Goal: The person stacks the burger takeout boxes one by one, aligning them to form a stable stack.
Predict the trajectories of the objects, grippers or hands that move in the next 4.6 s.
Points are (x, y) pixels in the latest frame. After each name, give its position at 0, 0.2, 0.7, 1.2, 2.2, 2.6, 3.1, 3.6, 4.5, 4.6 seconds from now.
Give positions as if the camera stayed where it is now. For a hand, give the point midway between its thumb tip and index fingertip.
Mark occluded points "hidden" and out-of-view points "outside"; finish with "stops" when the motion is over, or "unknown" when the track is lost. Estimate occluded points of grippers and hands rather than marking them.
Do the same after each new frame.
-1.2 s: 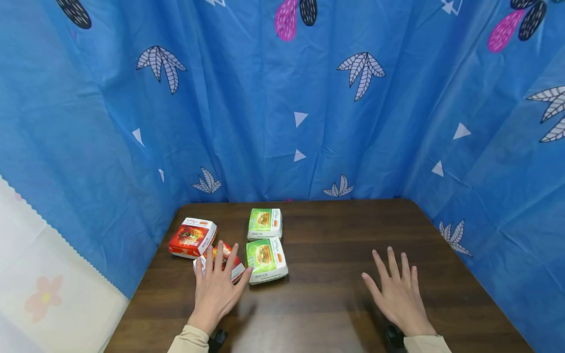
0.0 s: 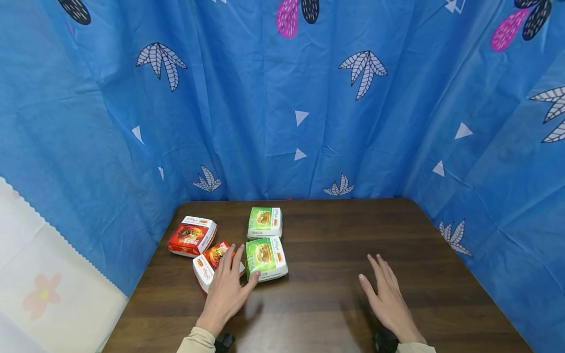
green and white burger box: (266, 259) (266, 259) (266, 259) (266, 259) (268, 257) (268, 256) (269, 257) (271, 258) (278, 262) (280, 263)
left hand: (249, 262) (249, 262) (252, 264) (256, 263) (264, 255) (267, 256) (268, 259) (269, 259) (276, 263) (278, 264)
right hand: (366, 267) (363, 268) (355, 275) stops

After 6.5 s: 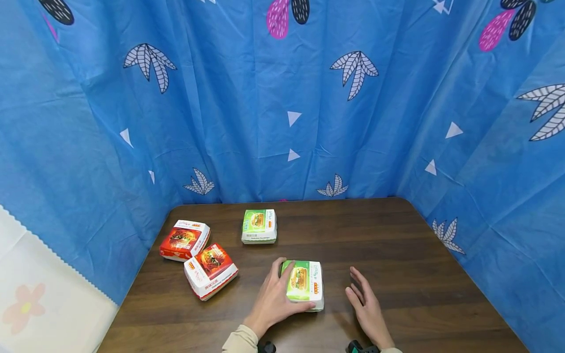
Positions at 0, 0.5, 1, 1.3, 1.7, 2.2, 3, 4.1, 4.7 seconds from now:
green and white burger box: (303, 284) (309, 287) (314, 289) (315, 289) (319, 290) (323, 292) (330, 290) stops
left hand: (304, 286) (312, 287) (318, 291) (319, 292) (321, 295) (324, 297) (331, 297) (326, 295) (306, 275)
right hand: (351, 280) (350, 280) (349, 281) (348, 282) (346, 284) (343, 286) (339, 289) stops

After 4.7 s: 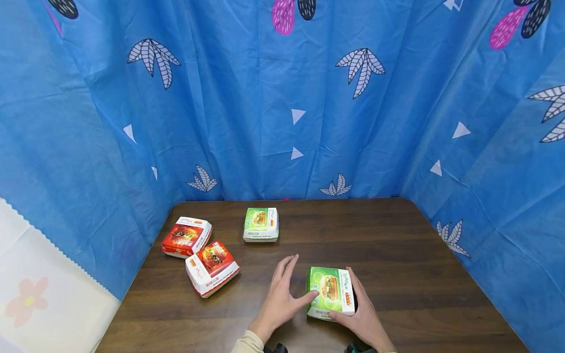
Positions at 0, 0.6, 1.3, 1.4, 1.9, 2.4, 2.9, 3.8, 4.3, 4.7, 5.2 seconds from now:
left hand: (308, 275) (282, 265) (260, 260) (256, 260) (242, 260) (229, 261) (216, 262) (207, 266) (208, 268) stops

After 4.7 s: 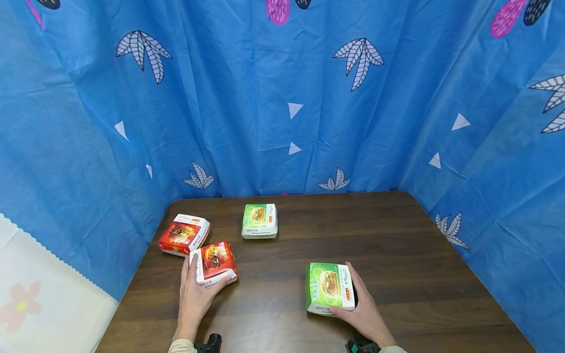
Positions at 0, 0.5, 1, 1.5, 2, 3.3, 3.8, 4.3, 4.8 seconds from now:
red and white burger box: (215, 264) (216, 264) (219, 264) (221, 265) (223, 262) (253, 262) (266, 265) (281, 269) (300, 275)
left hand: (208, 267) (209, 268) (211, 269) (214, 269) (215, 267) (247, 268) (261, 271) (277, 275) (297, 281)

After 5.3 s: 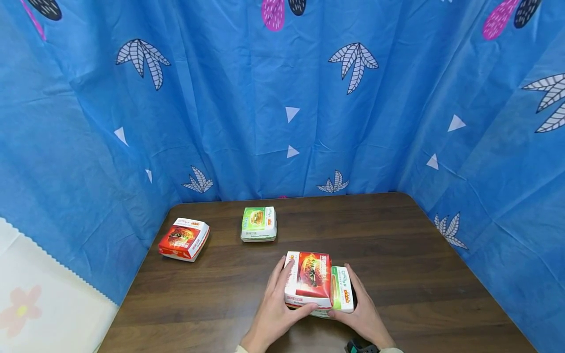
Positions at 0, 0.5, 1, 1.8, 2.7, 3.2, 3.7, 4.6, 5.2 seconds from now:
green and white burger box: (334, 291) (345, 294) (334, 310) (336, 310) (329, 312) stops
red and white burger box: (308, 278) (318, 279) (326, 280) stops
left hand: (306, 283) (314, 283) (323, 284) (327, 281) (320, 278) (293, 262) (266, 246) (247, 236) (247, 231)

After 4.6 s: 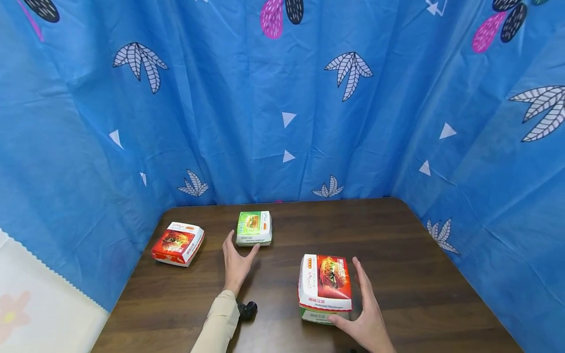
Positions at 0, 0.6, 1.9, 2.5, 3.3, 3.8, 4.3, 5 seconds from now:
left hand: (243, 239) (242, 235) (246, 235) (247, 234) (245, 236) (244, 235) (237, 233) (244, 228)

